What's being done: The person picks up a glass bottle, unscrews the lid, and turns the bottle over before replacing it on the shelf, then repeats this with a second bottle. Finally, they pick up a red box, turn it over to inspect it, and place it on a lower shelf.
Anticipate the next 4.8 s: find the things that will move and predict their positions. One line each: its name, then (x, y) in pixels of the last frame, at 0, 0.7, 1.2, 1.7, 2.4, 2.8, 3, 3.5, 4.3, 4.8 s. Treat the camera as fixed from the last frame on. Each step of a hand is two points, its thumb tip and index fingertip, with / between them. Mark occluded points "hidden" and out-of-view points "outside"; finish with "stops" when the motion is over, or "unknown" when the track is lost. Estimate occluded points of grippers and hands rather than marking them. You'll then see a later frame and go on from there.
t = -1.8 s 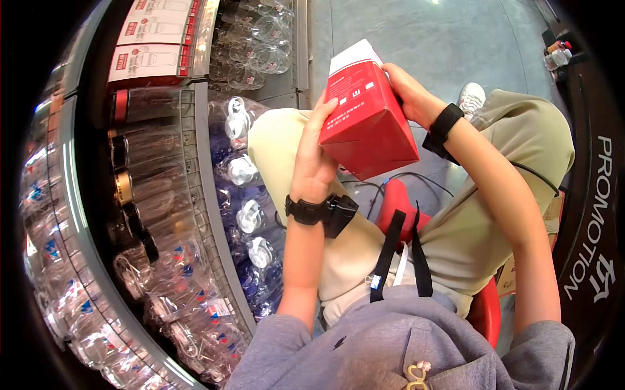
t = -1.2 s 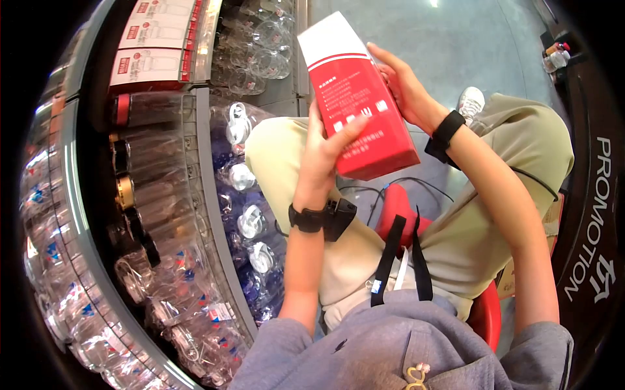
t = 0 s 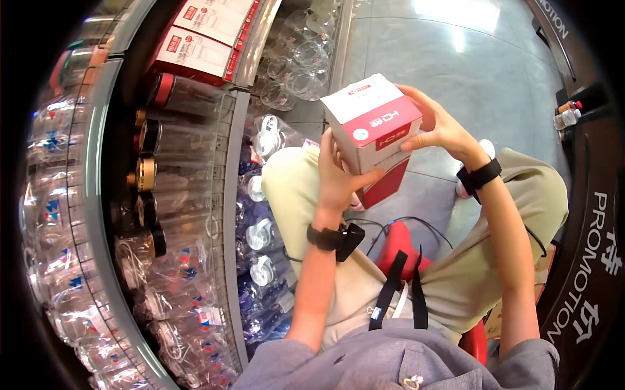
red and white HQ vacuum cup box: (373, 136) (354, 141) (341, 136) (339, 163) (342, 146) (367, 137) (362, 138) (362, 133) (385, 77) (398, 158)
left hand: (384, 171)/(349, 123) (304, 129)/(321, 118) (311, 141)/(319, 123) (270, 165)/(296, 140) (346, 153)/(332, 130) (387, 175)/(350, 128) (393, 177)/(373, 136) (378, 152)/(359, 118) (387, 84)/(384, 76) (403, 174)/(397, 165)
right hand: (404, 151)/(390, 84) (378, 179)/(387, 114) (394, 151)/(397, 108) (393, 171)/(369, 158) (379, 189)/(377, 119) (384, 168)/(382, 106) (382, 161)/(379, 103) (377, 148)/(366, 110) (386, 90)/(402, 82) (406, 169)/(418, 154)

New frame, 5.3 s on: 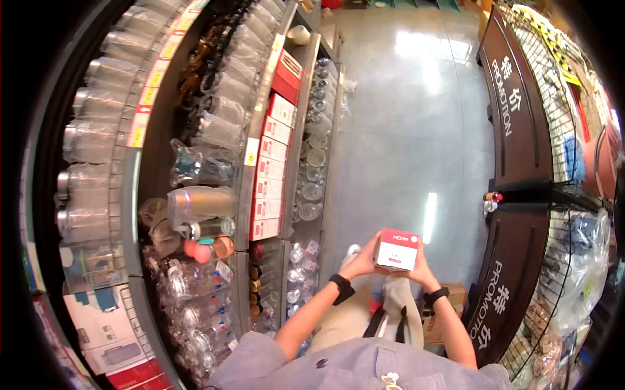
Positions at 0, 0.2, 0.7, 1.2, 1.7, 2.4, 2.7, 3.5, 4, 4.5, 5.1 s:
red and white HQ vacuum cup box: (396, 253) (406, 236) (423, 90) (322, 55) (350, 57) (399, 42) (355, 53) (381, 59) (379, 57) (381, 59) (386, 61)
red box with thermos picture: hidden hidden (290, 63) (290, 63) (290, 63) (290, 63) (290, 63) (291, 61) (294, 55) (296, 45) (313, 44)
left hand: (388, 274)/(387, 232) (404, 260)/(399, 215) (429, 117)/(402, 69) (340, 56)/(298, 64) (366, 42)/(338, 81) (399, 63)/(394, 54) (357, 58)/(356, 59) (387, 60)/(384, 62) (387, 59)/(383, 61) (389, 61)/(384, 62) (393, 63)/(388, 64)
right hand: (391, 277)/(410, 236) (404, 261)/(420, 215) (422, 107)/(434, 66) (344, 60)/(315, 46) (368, 48)/(331, 64) (399, 27)/(378, 37) (340, 45)/(320, 54) (292, 65)/(281, 67) (294, 58)/(285, 62) (298, 43)/(292, 46) (292, 68)/(281, 69)

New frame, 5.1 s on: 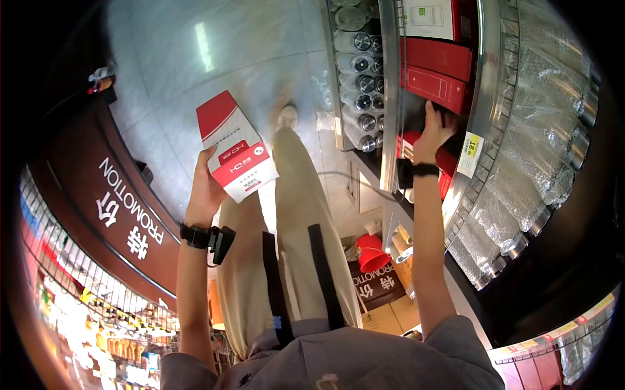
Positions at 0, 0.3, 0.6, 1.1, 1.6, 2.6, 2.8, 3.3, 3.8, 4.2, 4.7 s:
red and white HQ vacuum cup box: (234, 146) (219, 153) (216, 159) (216, 162) (222, 170) (212, 163) (206, 156) (211, 146) (216, 137) (224, 143) (226, 145)
red box with outline drawing: (436, 89) (434, 87) (434, 87) (433, 94) (430, 132) (404, 135) stops
left hand: (212, 145)/(233, 143) (199, 154)/(218, 150) (195, 157)/(214, 154) (193, 161)/(213, 156) (202, 169)/(222, 165) (191, 163)/(213, 156) (184, 156)/(206, 150) (190, 145)/(213, 141) (196, 138)/(217, 135) (203, 141)/(222, 139) (207, 143)/(226, 140)
right hand: (430, 106)/(448, 108) (436, 87)/(453, 84) (439, 87)/(448, 87) (442, 107)/(444, 103) (442, 140)/(438, 137) (445, 95)/(470, 89) (442, 53)/(481, 71) (443, 49)/(478, 66) (449, 61)/(479, 57) (458, 64)/(479, 63) (468, 65)/(477, 61)

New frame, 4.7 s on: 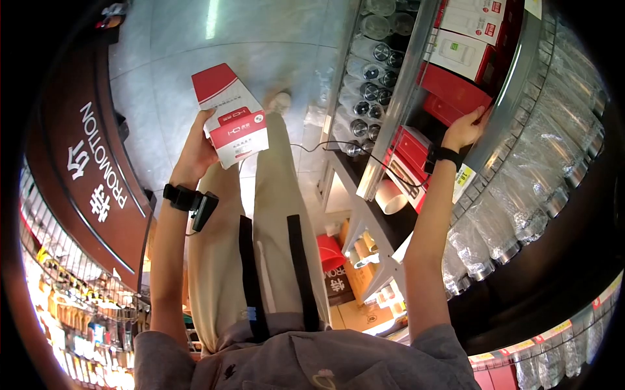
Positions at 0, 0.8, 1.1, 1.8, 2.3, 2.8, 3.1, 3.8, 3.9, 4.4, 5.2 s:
red and white HQ vacuum cup box: (229, 115) (232, 112) (234, 112) (221, 118) (226, 119) (220, 119) (219, 116) (213, 104) (212, 103) (214, 100) (237, 96)
plain dark red box: (456, 92) (455, 90) (454, 91) (453, 89) (455, 93) (438, 130) (434, 138) (423, 133) stops
left hand: (212, 107)/(229, 109) (213, 103)/(232, 107) (215, 106)/(233, 110) (201, 112)/(222, 114) (206, 111)/(224, 113) (201, 110)/(220, 112) (199, 108)/(221, 111) (193, 95)/(215, 99) (192, 96)/(212, 99) (194, 93)/(216, 97) (221, 96)/(227, 91)
right hand: (482, 107)/(490, 105) (470, 107)/(490, 104) (472, 108)/(489, 102) (464, 97)/(488, 113) (462, 92)/(495, 110) (448, 140)/(474, 148) (445, 149)/(468, 157) (459, 90)/(486, 96) (468, 74)/(495, 86) (463, 59)/(493, 79) (449, 83)/(480, 97)

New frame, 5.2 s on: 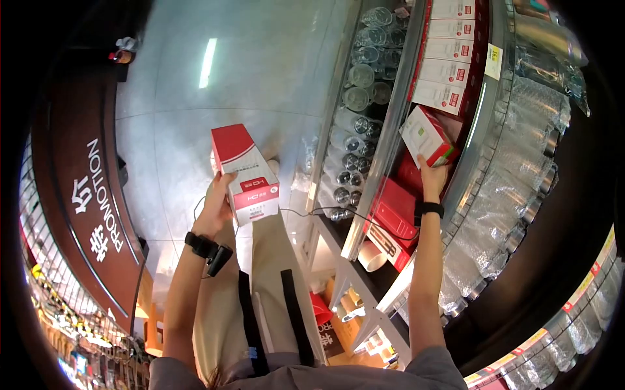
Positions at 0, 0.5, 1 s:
red and white HQ vacuum cup box: (245, 174) (230, 181) (234, 181)
white and red box with green label: (428, 137) (422, 159) (417, 169)
left hand: (234, 174)/(235, 167) (219, 181)/(224, 177) (218, 177)/(237, 177)
right hand: (418, 154)/(445, 161) (418, 169)/(447, 177) (416, 183)/(434, 189)

